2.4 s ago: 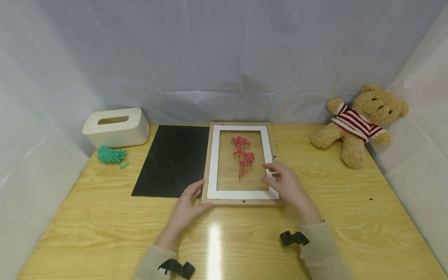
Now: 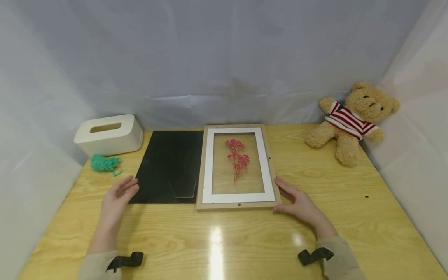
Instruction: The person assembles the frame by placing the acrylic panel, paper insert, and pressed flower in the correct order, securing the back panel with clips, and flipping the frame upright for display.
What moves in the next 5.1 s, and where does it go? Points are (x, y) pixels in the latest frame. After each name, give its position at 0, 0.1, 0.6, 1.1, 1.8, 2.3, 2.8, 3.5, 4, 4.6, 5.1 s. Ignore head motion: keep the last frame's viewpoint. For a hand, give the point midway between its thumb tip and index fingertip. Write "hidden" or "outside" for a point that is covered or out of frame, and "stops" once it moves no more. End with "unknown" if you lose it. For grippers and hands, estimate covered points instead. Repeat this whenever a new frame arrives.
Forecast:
black backing board with stand: (169, 166) (169, 166) (169, 166) (169, 166) (170, 166) (169, 164) (169, 164) (168, 164) (165, 165) (186, 162) (216, 165)
left hand: (132, 178) (125, 179) (119, 181) (121, 180) (125, 178) (130, 175) (136, 176) (131, 177) (125, 179) (143, 179) (172, 181)
right hand: (267, 192) (267, 192) (267, 192) (267, 192) (267, 191) (268, 191) (268, 191) (267, 191) (267, 191) (267, 190) (262, 180)

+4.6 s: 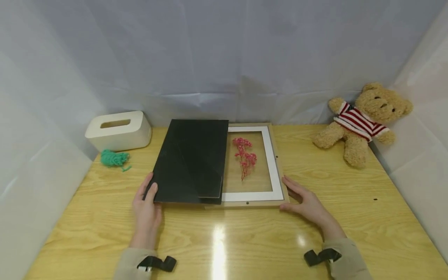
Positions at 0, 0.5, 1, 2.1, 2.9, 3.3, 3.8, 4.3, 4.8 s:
black backing board with stand: (193, 159) (223, 163) (242, 163) (248, 157) (246, 160) stops
left hand: (151, 176) (180, 178) (202, 183) (202, 187) (202, 188) (203, 188) (205, 188) (209, 179) (210, 181)
right hand: (274, 190) (268, 180) (267, 173) (272, 162) (268, 163) (268, 166) (262, 170) stops

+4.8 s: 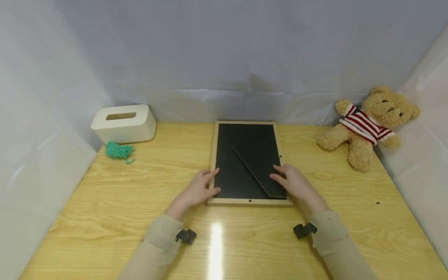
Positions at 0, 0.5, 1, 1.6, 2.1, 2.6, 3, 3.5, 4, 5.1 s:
left hand: (214, 177) (213, 180) (211, 185) (211, 186) (211, 186) (210, 186) (212, 186) (210, 183) (207, 178) (208, 179)

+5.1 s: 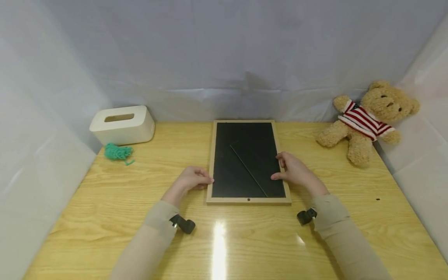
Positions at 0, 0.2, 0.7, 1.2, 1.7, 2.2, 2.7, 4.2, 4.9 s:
left hand: (207, 179) (207, 179) (204, 179) (205, 180) (206, 181) (206, 182) (206, 182) (212, 142) (212, 143)
right hand: (267, 166) (266, 166) (263, 166) (217, 192) (216, 190) (216, 192) (216, 191) (246, 169) (246, 170)

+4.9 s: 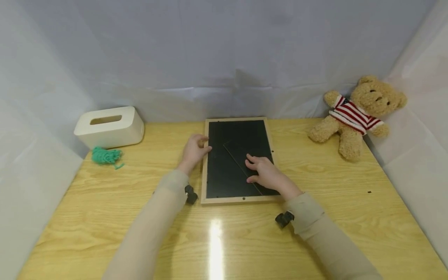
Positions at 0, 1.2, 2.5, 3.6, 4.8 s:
left hand: (205, 143) (203, 148) (204, 154) stops
right hand: (240, 170) (240, 169) (215, 121) (213, 127) (219, 124)

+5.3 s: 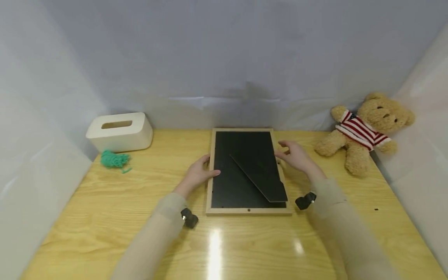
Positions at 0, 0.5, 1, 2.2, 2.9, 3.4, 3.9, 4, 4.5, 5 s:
wooden picture frame: (246, 170) (246, 170) (246, 170) (246, 153) (246, 138) (245, 136) (244, 138) (245, 141) (257, 144) (275, 150)
black backing board with stand: (246, 170) (246, 170) (246, 170) (246, 153) (246, 140) (245, 138) (244, 140) (245, 143) (256, 149) (278, 176)
left hand: (210, 161) (207, 158) (208, 162) (203, 150) (198, 142) (198, 141) (195, 144) (195, 148) (206, 158) (224, 174)
right hand: (270, 146) (273, 158) (272, 161) (280, 146) (286, 135) (275, 145) (257, 166) (258, 169) (278, 153) (283, 129)

